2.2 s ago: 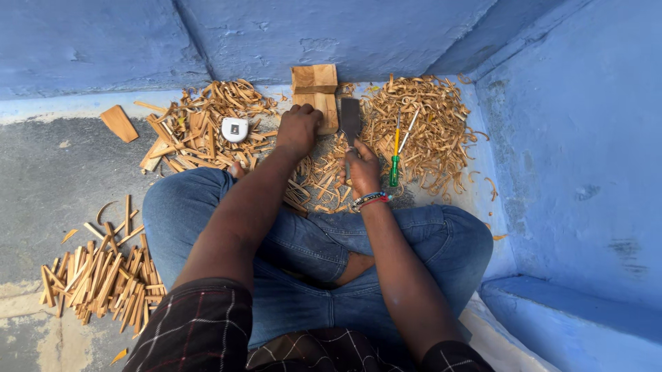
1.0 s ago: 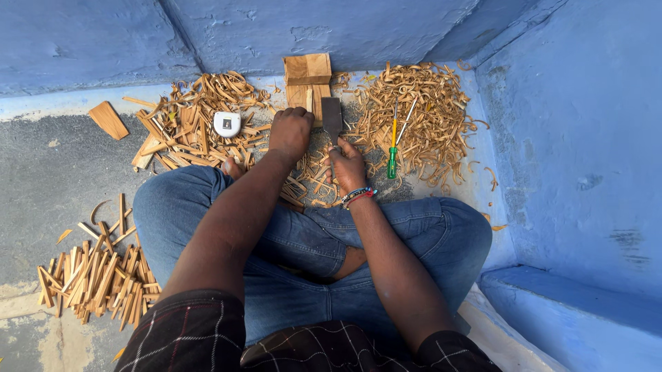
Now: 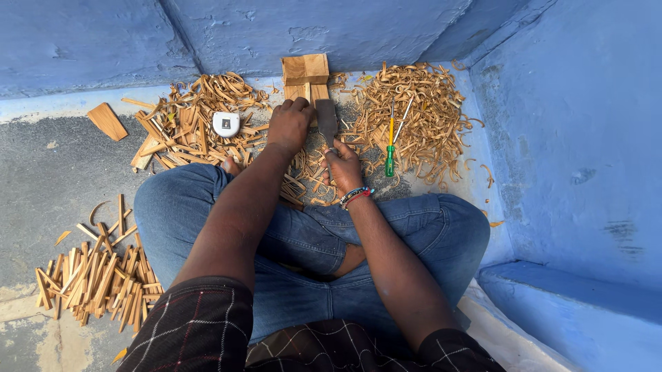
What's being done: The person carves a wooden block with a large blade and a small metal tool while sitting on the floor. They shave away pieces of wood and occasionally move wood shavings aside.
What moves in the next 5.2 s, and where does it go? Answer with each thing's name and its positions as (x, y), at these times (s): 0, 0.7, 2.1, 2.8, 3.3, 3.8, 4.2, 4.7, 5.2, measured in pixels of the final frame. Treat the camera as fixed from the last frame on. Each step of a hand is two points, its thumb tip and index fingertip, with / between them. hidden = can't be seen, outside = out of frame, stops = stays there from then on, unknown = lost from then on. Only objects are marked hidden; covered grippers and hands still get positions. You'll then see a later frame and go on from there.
wide flat metal chisel: (329, 139) (331, 141) (312, 143) (314, 132) (318, 139) (313, 132) (306, 120) (356, 96) (354, 115)
left hand: (304, 121)/(311, 115) (323, 125)/(324, 117) (342, 128)/(334, 139) (349, 123)/(333, 141) (349, 128)/(336, 138) (343, 123)/(332, 134) (335, 104)/(329, 112) (287, 92)/(283, 68) (293, 121)/(287, 83)
right hand: (325, 150)/(333, 139) (323, 159)/(337, 137) (312, 164)/(311, 163) (317, 164)/(317, 163) (314, 162)/(314, 160) (309, 159)/(308, 160) (307, 148)/(306, 143) (339, 125)/(350, 108) (344, 132)/(344, 122)

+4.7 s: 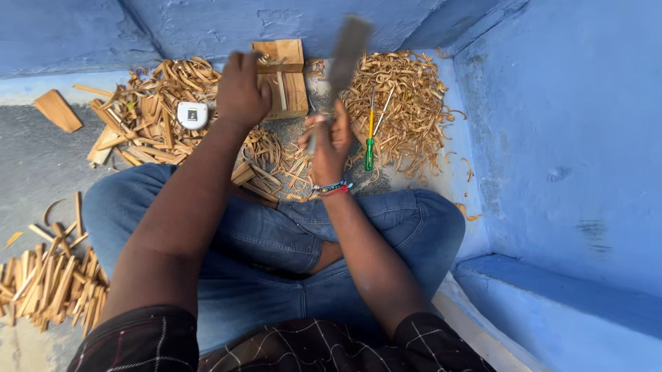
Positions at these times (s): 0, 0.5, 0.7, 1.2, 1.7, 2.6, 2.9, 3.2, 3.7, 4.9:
wide flat metal chisel: (337, 85) (335, 103) (333, 105) (328, 108) (316, 117) (311, 127) (313, 126) (318, 144) (301, 141) (297, 124)
left hand: (264, 78)/(259, 51) (271, 108)/(264, 67) (298, 129)/(306, 71) (272, 89)/(275, 55) (265, 102)/(265, 102) (290, 104)/(287, 102) (289, 112)/(291, 79) (339, 132)/(339, 129) (337, 141)/(334, 144) (333, 119)/(331, 124)
right hand: (319, 117)/(330, 98) (325, 121)/(325, 111) (322, 121)/(320, 114) (318, 122)/(317, 120) (307, 131)/(306, 128) (302, 140)/(308, 133) (304, 146)/(315, 127) (310, 160)/(317, 146) (303, 172)/(303, 166) (298, 154)/(298, 150)

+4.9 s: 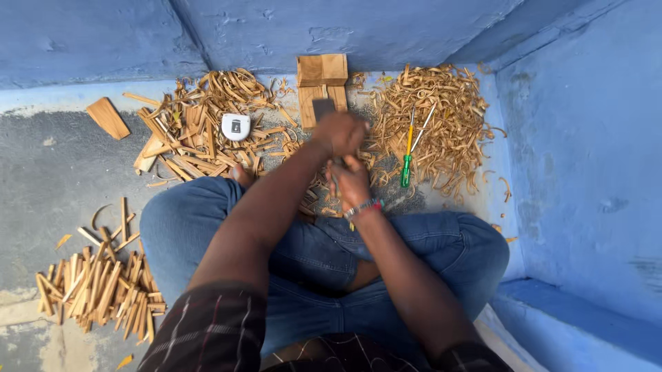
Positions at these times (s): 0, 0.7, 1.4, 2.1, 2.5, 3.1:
wide flat metal chisel: (330, 136) (327, 124) (354, 133) (349, 137) stops
left hand: (366, 132)/(363, 137) (341, 84)/(344, 78) (318, 118)/(324, 111) (320, 122)/(322, 114) (318, 121)/(318, 114) (314, 117)/(317, 112)
right hand: (329, 166)/(329, 162) (324, 156)/(329, 137) (340, 150)/(342, 152) (335, 151)/(336, 149) stops

